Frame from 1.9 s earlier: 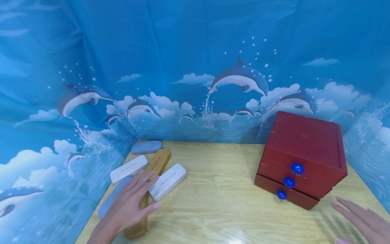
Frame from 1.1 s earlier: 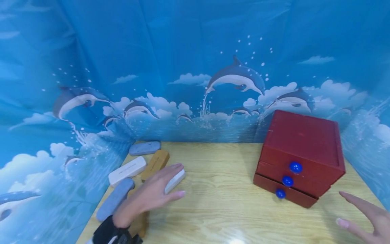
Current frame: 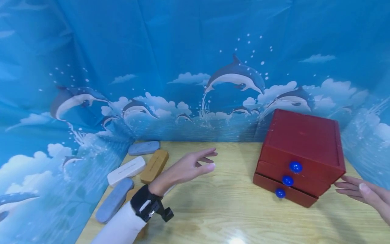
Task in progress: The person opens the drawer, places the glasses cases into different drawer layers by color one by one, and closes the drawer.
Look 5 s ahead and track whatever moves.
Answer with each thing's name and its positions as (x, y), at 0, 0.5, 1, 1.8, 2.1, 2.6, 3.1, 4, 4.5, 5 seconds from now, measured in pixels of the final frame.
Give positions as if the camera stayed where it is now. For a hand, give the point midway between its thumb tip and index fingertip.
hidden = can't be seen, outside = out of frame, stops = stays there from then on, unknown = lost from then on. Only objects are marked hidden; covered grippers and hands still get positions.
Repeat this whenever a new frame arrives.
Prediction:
red three-drawer cabinet with blue knobs: (299, 155) (299, 155) (299, 155) (299, 155) (299, 155) (299, 155) (299, 156) (296, 156) (291, 157) (287, 157)
red drawer with blue knob: (299, 165) (299, 165) (299, 165) (299, 165) (299, 165) (299, 165) (298, 167) (295, 167) (291, 169) (287, 170)
left hand: (215, 156) (229, 152) (246, 149) (263, 147) (268, 147) (263, 149) (262, 146) (260, 150) (253, 151) (253, 155)
right hand: (351, 182) (348, 175) (345, 172) (338, 172) (336, 172) (334, 172) (335, 164) (331, 166) (326, 166) (319, 164)

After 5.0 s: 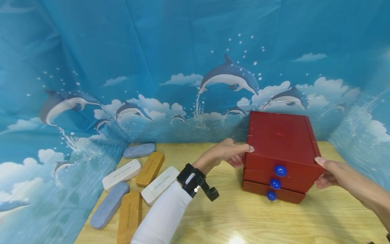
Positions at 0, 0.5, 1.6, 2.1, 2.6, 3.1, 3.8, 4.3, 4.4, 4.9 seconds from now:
red three-drawer cabinet with blue knobs: (282, 157) (275, 157) (261, 156) (257, 155) (250, 154) (242, 153) (235, 151) (231, 151) (230, 150) (227, 151)
red drawer with blue knob: (282, 169) (275, 170) (263, 169) (258, 169) (251, 167) (244, 166) (235, 164) (231, 163) (230, 163) (228, 162)
left hand: (248, 156) (241, 159) (230, 160) (225, 159) (217, 158) (211, 157) (206, 157) (203, 155) (202, 155) (199, 156)
right hand: (314, 163) (306, 163) (294, 158) (288, 156) (280, 155) (270, 154) (262, 153) (257, 152) (256, 152) (253, 151)

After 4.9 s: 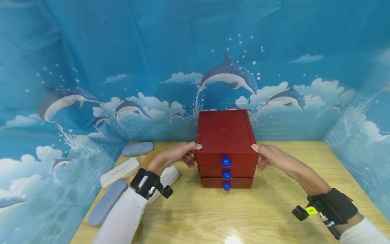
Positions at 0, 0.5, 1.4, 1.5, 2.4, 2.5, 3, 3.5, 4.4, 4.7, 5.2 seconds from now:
left hand: (198, 154) (198, 153) (198, 153) (198, 153) (198, 154) (197, 153) (212, 171) (229, 163) (228, 164) (228, 167) (228, 173)

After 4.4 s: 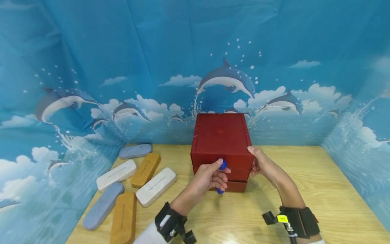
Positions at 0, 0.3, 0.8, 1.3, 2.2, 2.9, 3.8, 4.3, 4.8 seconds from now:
red drawer with blue knob: (222, 163) (223, 163) (223, 167) (224, 169) (224, 174) (224, 177) (224, 182) (224, 185) (224, 187)
left hand: (226, 167) (226, 169) (226, 176) (226, 183) (226, 192) (227, 200) (226, 211) (225, 216) (227, 222)

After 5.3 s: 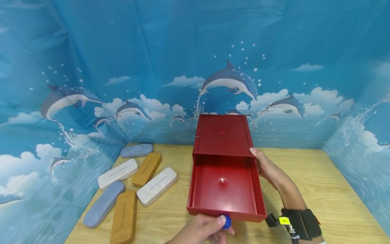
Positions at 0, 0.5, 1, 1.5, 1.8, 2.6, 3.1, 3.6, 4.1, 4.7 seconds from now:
white glasses case: (157, 186) (157, 186) (157, 186) (157, 186) (157, 186) (157, 186) (157, 186) (157, 186) (164, 182) (163, 182)
left hand: (228, 226) (228, 227) (226, 233) (200, 235) (188, 224) (163, 184) (161, 184) (159, 183) (160, 182) (158, 186)

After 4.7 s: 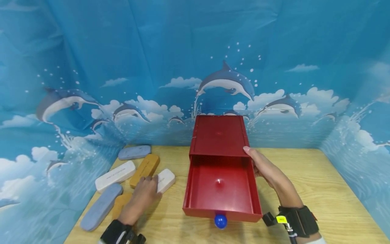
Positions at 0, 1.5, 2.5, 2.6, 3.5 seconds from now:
white glasses case: (160, 183) (163, 176) (165, 162) (166, 159) (178, 149)
left hand: (156, 187) (160, 175) (162, 162) (163, 160) (174, 152)

